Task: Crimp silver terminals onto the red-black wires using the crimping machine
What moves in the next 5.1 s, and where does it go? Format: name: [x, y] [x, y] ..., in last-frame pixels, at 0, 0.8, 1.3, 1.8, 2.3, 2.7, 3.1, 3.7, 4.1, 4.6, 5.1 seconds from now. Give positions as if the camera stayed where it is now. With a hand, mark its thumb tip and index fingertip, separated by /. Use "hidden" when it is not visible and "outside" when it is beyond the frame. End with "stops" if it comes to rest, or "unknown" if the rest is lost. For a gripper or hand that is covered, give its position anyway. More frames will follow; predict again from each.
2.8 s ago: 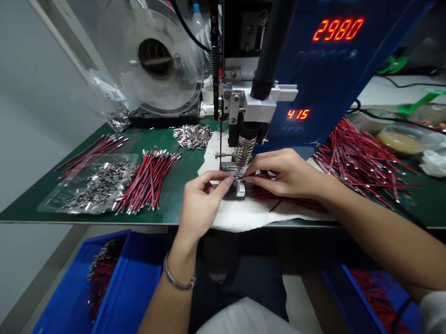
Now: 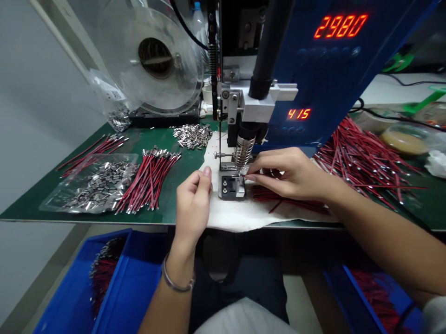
red-black wire: [265, 174] [155, 198] hidden hidden hidden hidden hidden hidden hidden hidden hidden
red-black wire: hidden hidden hidden hidden [273, 180] [262, 182] [262, 176] stops
silver terminal: hidden hidden hidden hidden hidden hidden hidden hidden [148, 165] [203, 187] [206, 187]
left hand: [209, 168]/[208, 192] [162, 188]/[165, 188] [154, 168]/[143, 175] [115, 160]/[106, 170] [114, 179]/[110, 178] [118, 176]/[114, 172] [128, 176]/[121, 173] [125, 173]/[118, 170] [150, 169]/[146, 163] [201, 185]/[207, 180] [205, 185]/[205, 186]

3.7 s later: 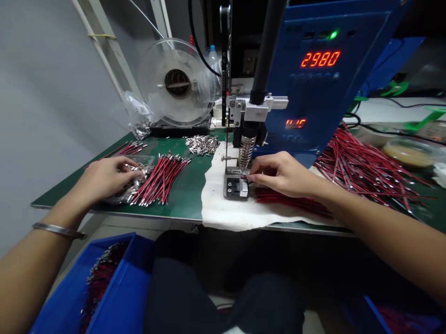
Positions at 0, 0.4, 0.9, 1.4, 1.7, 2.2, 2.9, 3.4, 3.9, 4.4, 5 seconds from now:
silver terminal: hidden [165, 159] [209, 186] [212, 186] [234, 174] [236, 170] [240, 172] stops
left hand: [142, 171]/[136, 169] [168, 161]/[164, 158] [208, 184]/[213, 180] [211, 184]/[211, 186] [230, 172]/[230, 173] [233, 168]/[231, 165] [238, 174]/[238, 173] stops

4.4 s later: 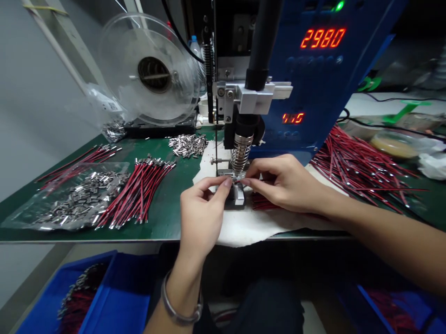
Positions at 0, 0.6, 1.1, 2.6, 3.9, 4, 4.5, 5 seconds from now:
red-black wire: [263, 179] [264, 179] [263, 179] [263, 179] [262, 179] [264, 180] [328, 170] [360, 134]
silver terminal: [234, 179] [235, 178] [234, 179] [232, 179] [233, 180] [233, 179] [187, 149] [164, 131]
left hand: [232, 180]/[231, 180] [232, 181]/[229, 181] [231, 181]/[230, 181] [231, 181]/[229, 181] [231, 180]/[229, 182] [230, 180]/[228, 181] [193, 154]/[189, 154] [162, 133]/[158, 134]
right hand: [246, 182]/[248, 186] [246, 181]/[249, 187] [247, 181]/[248, 186] [248, 182]/[250, 187] [248, 183]/[247, 186] [250, 184]/[248, 187] [311, 173]/[305, 178] [354, 139]/[349, 138]

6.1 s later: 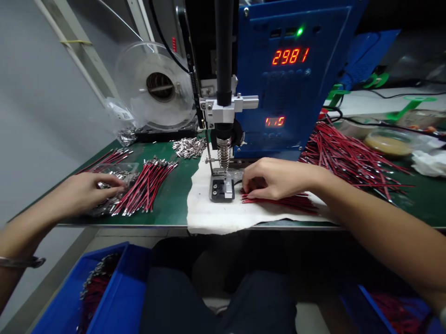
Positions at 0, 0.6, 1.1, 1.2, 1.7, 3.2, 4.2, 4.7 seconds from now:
red-black wire: hidden [265, 193] [258, 184] [256, 183] [250, 175] stops
silver terminal: hidden [168, 168] [213, 169] [217, 171] [223, 174] stops
left hand: [126, 190]/[123, 188] [167, 172]/[166, 168] [215, 168]/[212, 168] [218, 171]/[216, 172] [221, 175]/[222, 172] stops
right hand: [252, 195]/[248, 196] [251, 194]/[247, 196] [246, 188]/[244, 190] [246, 187]/[243, 190] [241, 179]/[239, 181] [232, 181]/[233, 183] [234, 178]/[234, 181] [233, 178]/[234, 181]

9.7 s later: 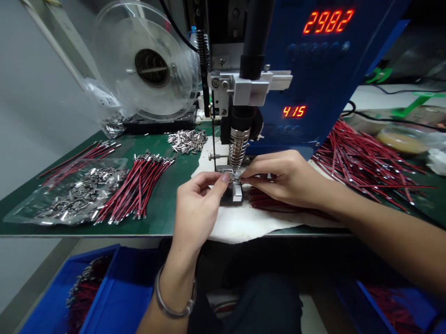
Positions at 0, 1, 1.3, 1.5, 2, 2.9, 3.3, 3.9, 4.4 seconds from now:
red-black wire: [262, 177] [262, 178] [262, 177] [261, 177] [261, 178] [260, 177] [260, 177] [272, 186] [264, 219]
silver terminal: [233, 175] [232, 178] [232, 177] [232, 177] hidden hidden [233, 179] [237, 193] [211, 194]
left hand: [231, 175]/[229, 180] [231, 178]/[228, 179] [230, 176]/[228, 180] [230, 177]/[229, 181] [225, 174]/[223, 179] [220, 169]/[218, 191] [220, 169]/[218, 191] [208, 188]/[218, 200] [256, 214]/[255, 215]
right hand: [249, 180]/[243, 184] [250, 180]/[243, 184] [249, 179]/[242, 183] [251, 180]/[243, 184] [249, 180]/[243, 184] [247, 180]/[244, 184] [247, 181]/[244, 185] [253, 189]/[255, 195] [261, 213]/[246, 206]

